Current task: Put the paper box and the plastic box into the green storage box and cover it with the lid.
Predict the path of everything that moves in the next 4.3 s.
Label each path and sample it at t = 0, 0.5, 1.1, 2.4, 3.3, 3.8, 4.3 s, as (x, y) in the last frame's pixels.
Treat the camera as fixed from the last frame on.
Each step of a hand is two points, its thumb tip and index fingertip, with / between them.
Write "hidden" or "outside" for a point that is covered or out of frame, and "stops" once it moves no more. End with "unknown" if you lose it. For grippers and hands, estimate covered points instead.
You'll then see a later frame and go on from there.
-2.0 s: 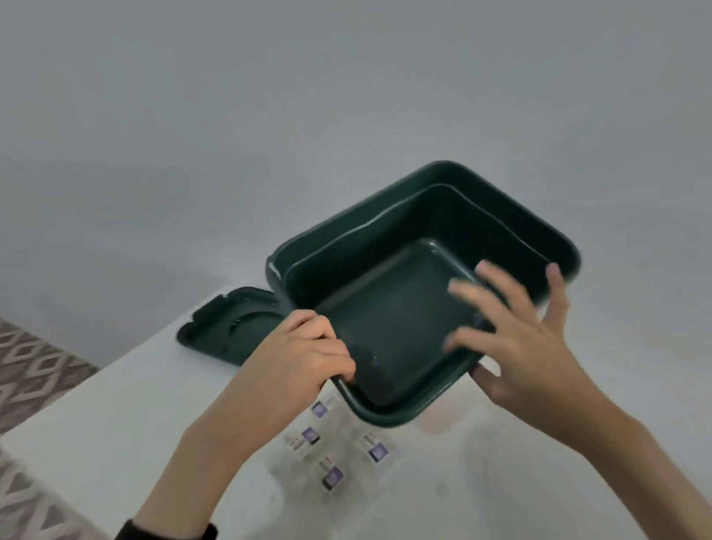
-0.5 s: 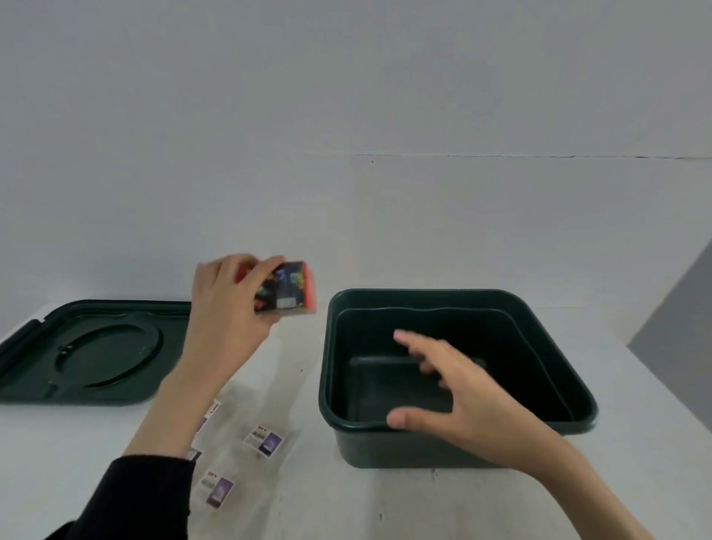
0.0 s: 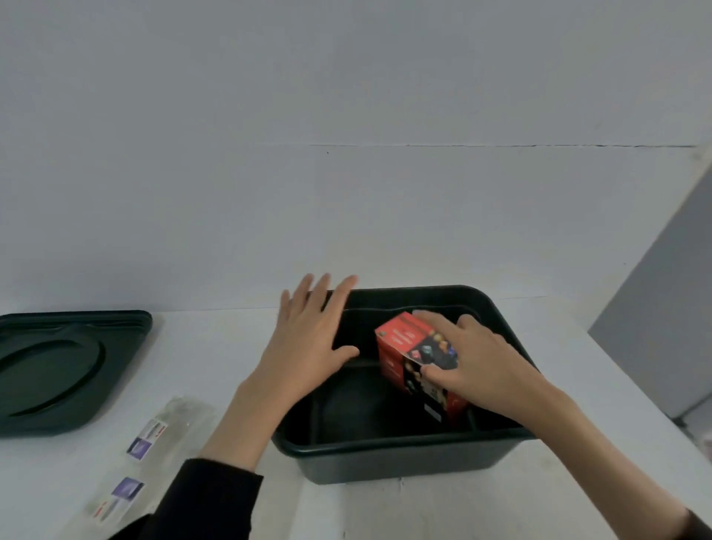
red paper box: (418, 363) (446, 364) stops
clear plastic box with purple label: (156, 432) (156, 432) (156, 432) (173, 326) (403, 274) (389, 270) (371, 314)
clear plastic box with purple label: (111, 503) (111, 503) (111, 503) (90, 447) (406, 374) (397, 362) (397, 362)
left hand: (361, 344)/(353, 270) (341, 333)/(324, 285) (140, 413)/(135, 387) (105, 475)/(80, 406) (393, 383)/(407, 344) (407, 289)/(390, 251) (350, 270)/(361, 261)
right hand: (419, 363)/(408, 301) (427, 372)/(434, 343) (182, 397)/(157, 369) (167, 319)/(148, 296) (406, 268)/(401, 246) (390, 265)/(393, 246) (385, 277)/(383, 288)

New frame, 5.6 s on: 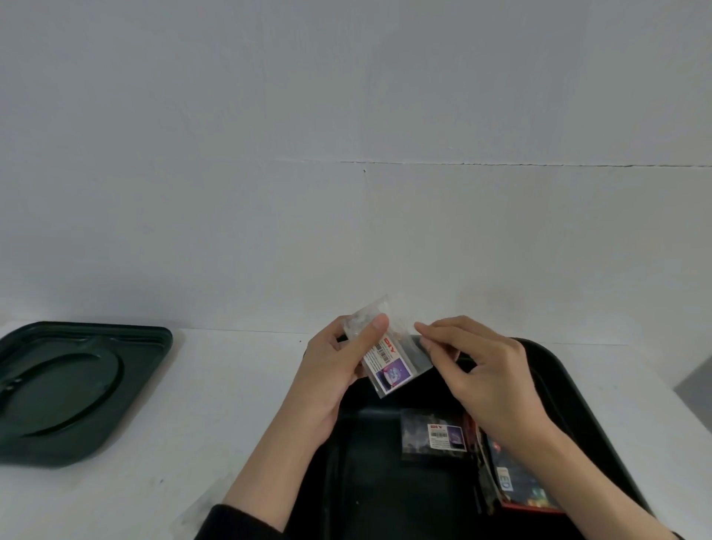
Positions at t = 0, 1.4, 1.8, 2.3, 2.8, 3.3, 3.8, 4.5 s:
clear plastic box with purple label: (387, 350) (371, 409) (357, 425) (357, 427) (359, 425) stops
clear plastic box with purple label: outside outside outside outside outside outside (94, 483) (390, 421)
clear plastic box with purple label: (210, 530) (210, 530) (210, 530) (210, 530) outside (189, 526) (249, 377) (431, 504)
left hand: (392, 325)/(387, 323) (367, 437)/(357, 355) (263, 404)/(257, 369) (176, 489)/(173, 457) outside/(153, 534) outside (155, 501)/(115, 430) (408, 459)/(385, 387)
right hand: (422, 343)/(412, 326) (380, 431)/(351, 362) (370, 437)/(341, 401) (363, 468)/(353, 407) outside/(145, 505) (217, 523)/(166, 502) (257, 407)/(233, 316) (444, 522)/(401, 452)

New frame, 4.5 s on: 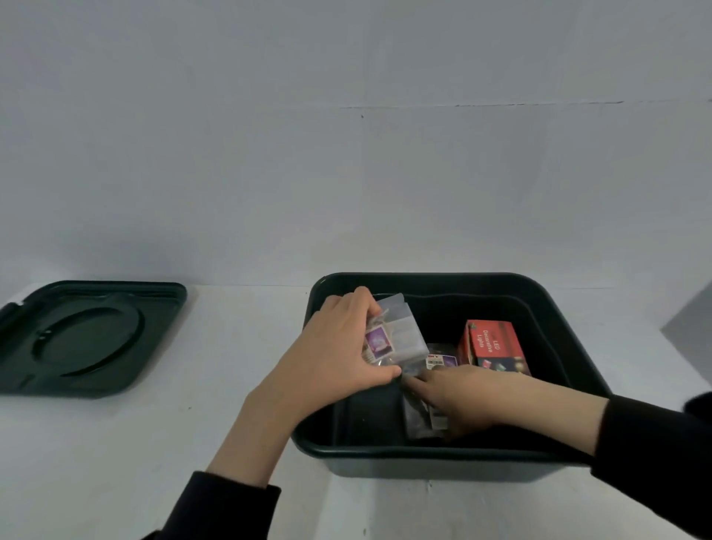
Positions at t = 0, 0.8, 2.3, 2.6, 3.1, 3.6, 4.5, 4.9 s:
green lid with gray ring handle: (83, 337) (83, 337) (83, 337) (83, 337) (83, 337) (83, 337) (86, 335) (122, 164)
clear plastic box with purple label: (389, 334) (379, 361) (376, 412) (376, 411) (371, 411) stops
left hand: (405, 368)/(385, 311) (384, 380)/(393, 327) (373, 398)/(389, 377) (364, 410)/(378, 381) (360, 413)/(369, 385) (213, 335)/(186, 300) (132, 317)/(122, 302) outside
right hand: (439, 430)/(401, 378) (405, 321)/(390, 306) (429, 400)/(403, 379) (429, 403)/(403, 380) (419, 426)/(401, 375) (390, 339)/(389, 324) (399, 374)/(401, 373) (411, 333)/(409, 326)

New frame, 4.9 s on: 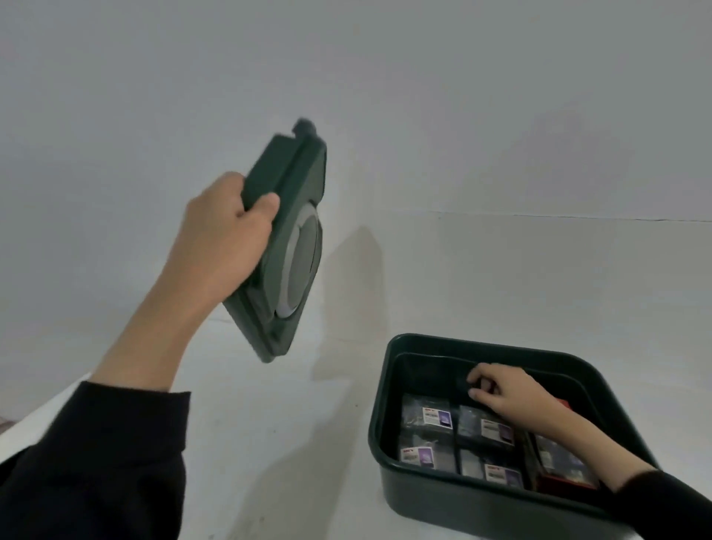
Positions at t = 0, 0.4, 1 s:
green lid with gray ring handle: (284, 243) (464, 257) (503, 409)
left hand: (271, 183)/(265, 200) (339, 238)/(366, 229) (400, 371)/(396, 390)
right hand: (469, 394)/(467, 387) (635, 262)/(580, 257) (595, 402)/(598, 377)

